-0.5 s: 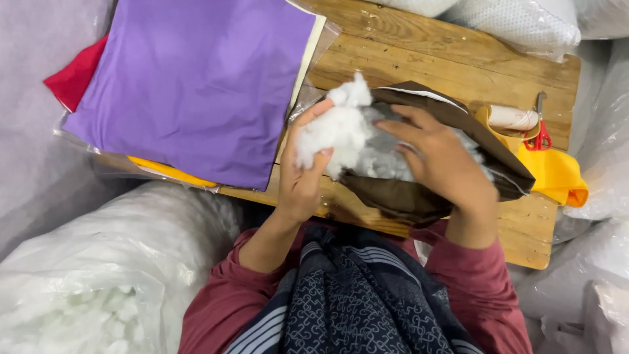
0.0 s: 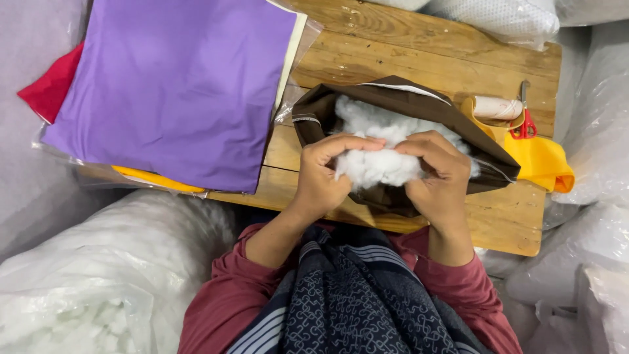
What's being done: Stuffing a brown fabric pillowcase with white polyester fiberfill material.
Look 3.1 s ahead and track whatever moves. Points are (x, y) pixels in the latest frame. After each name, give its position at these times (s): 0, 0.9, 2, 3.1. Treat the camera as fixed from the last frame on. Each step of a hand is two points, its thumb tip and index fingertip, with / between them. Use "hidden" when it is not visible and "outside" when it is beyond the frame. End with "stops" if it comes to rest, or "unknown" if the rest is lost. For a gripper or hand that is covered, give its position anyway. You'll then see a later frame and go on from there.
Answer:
brown fabric pillowcase: (403, 143) (403, 143) (410, 156) (412, 131)
left hand: (357, 168)/(379, 149) (388, 135)/(401, 103) (358, 192)/(400, 144) (265, 96)/(269, 91)
right hand: (395, 158)/(395, 152) (433, 142)/(432, 124) (454, 207)/(450, 206) (582, 178)/(587, 155)

